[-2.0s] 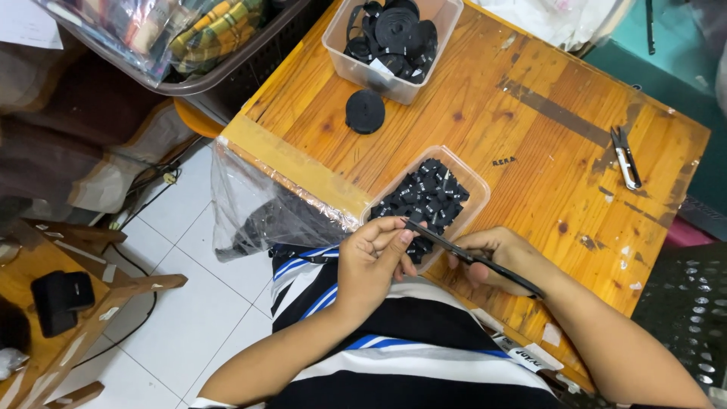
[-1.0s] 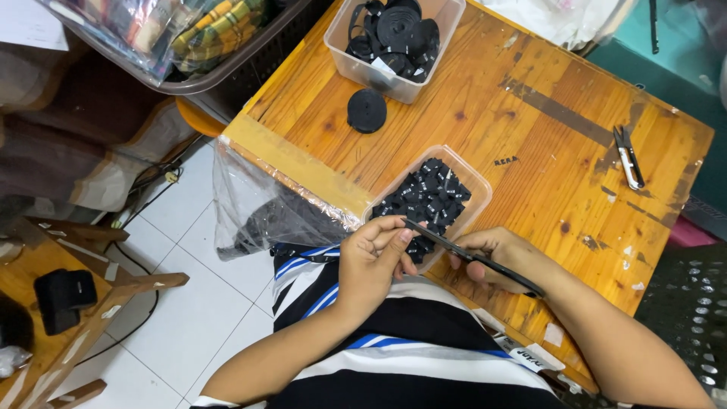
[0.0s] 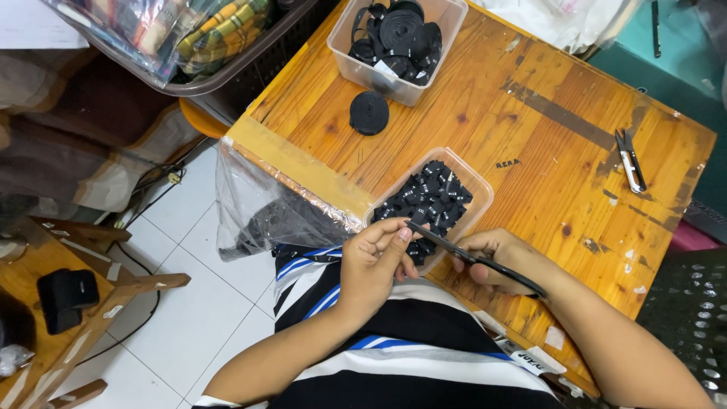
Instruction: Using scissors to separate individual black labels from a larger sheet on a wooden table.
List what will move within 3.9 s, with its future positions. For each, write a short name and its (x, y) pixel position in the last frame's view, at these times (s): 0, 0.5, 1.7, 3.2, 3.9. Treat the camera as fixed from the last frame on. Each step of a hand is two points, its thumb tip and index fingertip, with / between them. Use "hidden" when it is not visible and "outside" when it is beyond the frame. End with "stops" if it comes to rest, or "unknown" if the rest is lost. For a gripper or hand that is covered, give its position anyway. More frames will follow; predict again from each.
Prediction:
large black scissors: (470, 258) (472, 259) (485, 235) (485, 268) (475, 266)
black label strip: (406, 225) (407, 225) (438, 248) (414, 223) (414, 229)
left hand: (406, 229)/(414, 220) (409, 230)/(418, 224) (441, 250)/(432, 221) (407, 234)/(410, 226) (418, 237)/(421, 233)
right hand: (475, 272)/(453, 274) (475, 277)/(455, 274) (445, 257)/(457, 231) (466, 305)/(453, 276) (454, 289)/(450, 275)

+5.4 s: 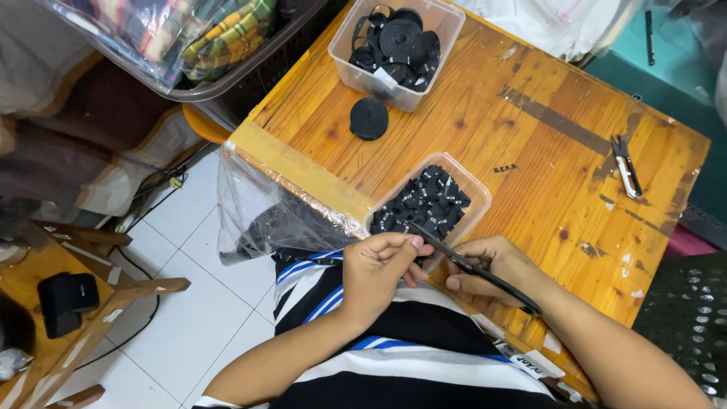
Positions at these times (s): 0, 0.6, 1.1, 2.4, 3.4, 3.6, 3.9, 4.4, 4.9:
large black scissors: (469, 267) (469, 267) (468, 267) (469, 266) (480, 241) (485, 237) (491, 234) (498, 246) (489, 272)
black label strip: (413, 233) (415, 233) (415, 234) (414, 233) (426, 240) (436, 248) (446, 253) (426, 241) (410, 227)
left hand: (420, 242)/(423, 240) (422, 241)/(425, 240) (421, 241)/(426, 241) (420, 243)/(423, 241) (421, 241)/(428, 243) (434, 250)/(441, 256) (445, 260)/(449, 262) (426, 246)/(430, 242) (408, 234)/(413, 231)
right hand: (445, 285)/(442, 279) (444, 284)/(444, 278) (447, 286)/(445, 279) (451, 290)/(457, 285) (449, 262)/(449, 233) (438, 260)/(453, 230) (447, 258)/(467, 230) (480, 279)/(470, 237) (479, 305)/(469, 284)

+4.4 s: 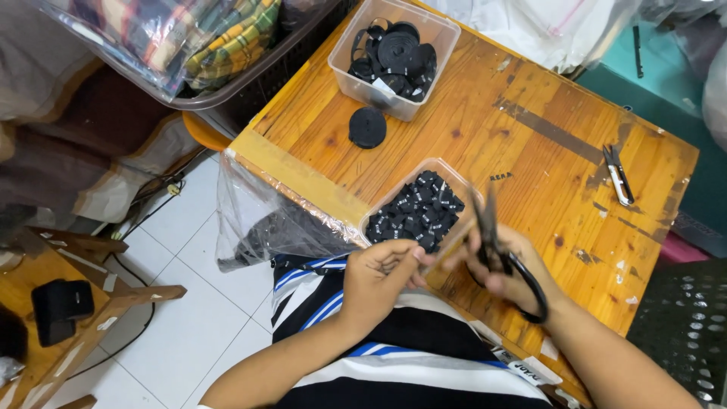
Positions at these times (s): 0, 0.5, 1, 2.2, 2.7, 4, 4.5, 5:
large black scissors: (494, 252) (486, 277) (477, 276) (470, 274) stops
black label strip: (424, 247) (408, 233) (418, 240) (415, 242) stops
left hand: (424, 252)/(428, 248) (407, 240)/(411, 237) (420, 246)/(422, 242) (421, 249)/(420, 240) (418, 246)/(416, 236) stops
right hand: (477, 284)/(467, 243) (476, 310)/(466, 290) (458, 299)/(457, 290) (451, 291)/(456, 291) (447, 291)/(450, 291) (444, 291)/(446, 291) (448, 293)/(450, 290) (450, 293)/(452, 292)

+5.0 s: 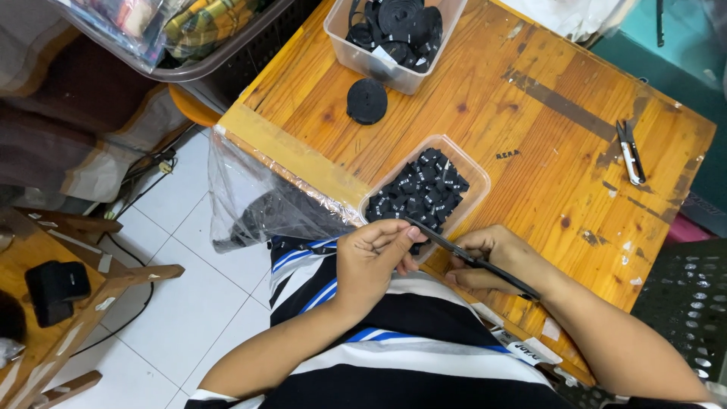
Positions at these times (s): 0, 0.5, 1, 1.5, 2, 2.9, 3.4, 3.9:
large black scissors: (468, 258) (499, 220) (487, 230) (520, 212) (505, 234) (467, 259) stops
black label strip: (415, 226) (421, 231) (447, 246) (449, 243) (424, 226) (418, 222) stops
left hand: (418, 229)/(418, 225) (415, 231)/(420, 230) (449, 254)/(450, 252) (441, 256)/(443, 250) (420, 234)/(423, 226) (416, 226)/(419, 225) stops
right hand: (452, 277)/(454, 276) (464, 234)/(467, 213) (445, 252)/(458, 221) (472, 232)/(496, 201) (507, 293)/(474, 232) (462, 284)/(444, 265) (460, 278)/(444, 263) (453, 273)/(443, 265)

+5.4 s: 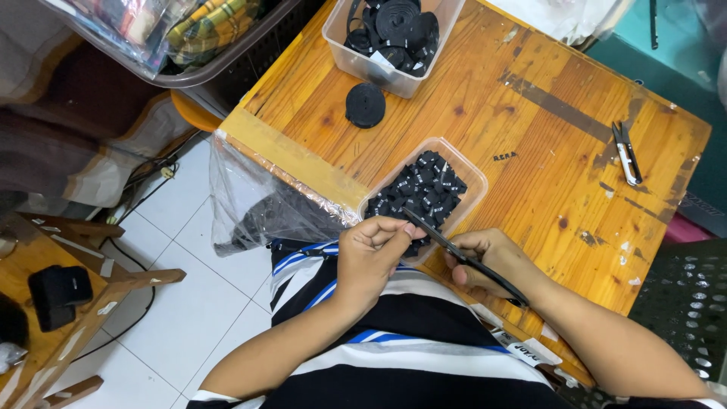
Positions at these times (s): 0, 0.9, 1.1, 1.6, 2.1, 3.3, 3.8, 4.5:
large black scissors: (461, 257) (500, 227) (506, 219) (507, 231) (498, 264) (468, 256) stops
black label strip: (413, 224) (446, 240) (450, 239) (422, 226) (409, 212) (411, 220) stops
left hand: (413, 228)/(415, 225) (448, 252)/(452, 247) (443, 253)/(448, 248) (416, 234)/(421, 226) (402, 221)/(405, 214) (407, 225)/(410, 221) stops
right hand: (448, 282)/(445, 273) (448, 243)/(469, 217) (460, 237)/(482, 214) (479, 264)/(481, 230) (475, 296)/(469, 276) (463, 271)/(451, 269) (454, 271)/(449, 271) (451, 274)/(449, 271)

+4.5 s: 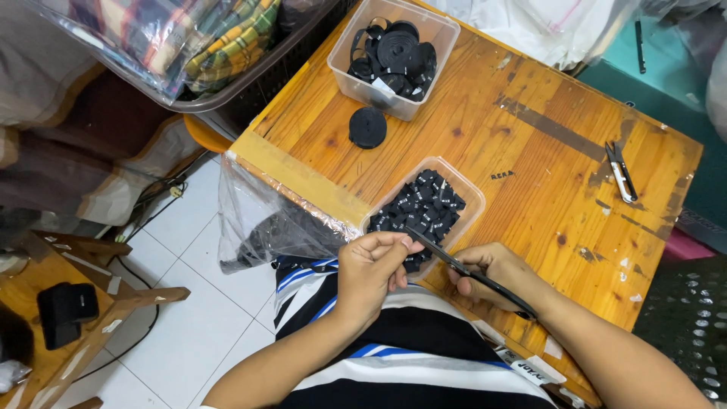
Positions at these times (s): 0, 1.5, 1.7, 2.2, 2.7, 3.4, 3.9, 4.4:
large black scissors: (462, 269) (477, 250) (492, 245) (501, 239) (503, 234) (484, 277) (469, 274) (462, 272)
black label strip: (410, 235) (419, 243) (441, 263) (448, 259) (448, 256) (413, 230) (417, 240) (416, 240)
left hand: (407, 240)/(411, 237) (413, 244)/(418, 244) (442, 268)/(443, 268) (443, 272)/(443, 263) (437, 268)/(442, 262) (407, 236)/(409, 233) (418, 245)/(419, 242) (413, 244)/(415, 241)
right hand: (451, 289)/(450, 287) (456, 268)/(449, 246) (449, 269)/(463, 239) (459, 258)/(477, 233) (464, 252)/(481, 228) (466, 303)/(456, 284) (454, 299)/(451, 281) (444, 287)/(445, 282)

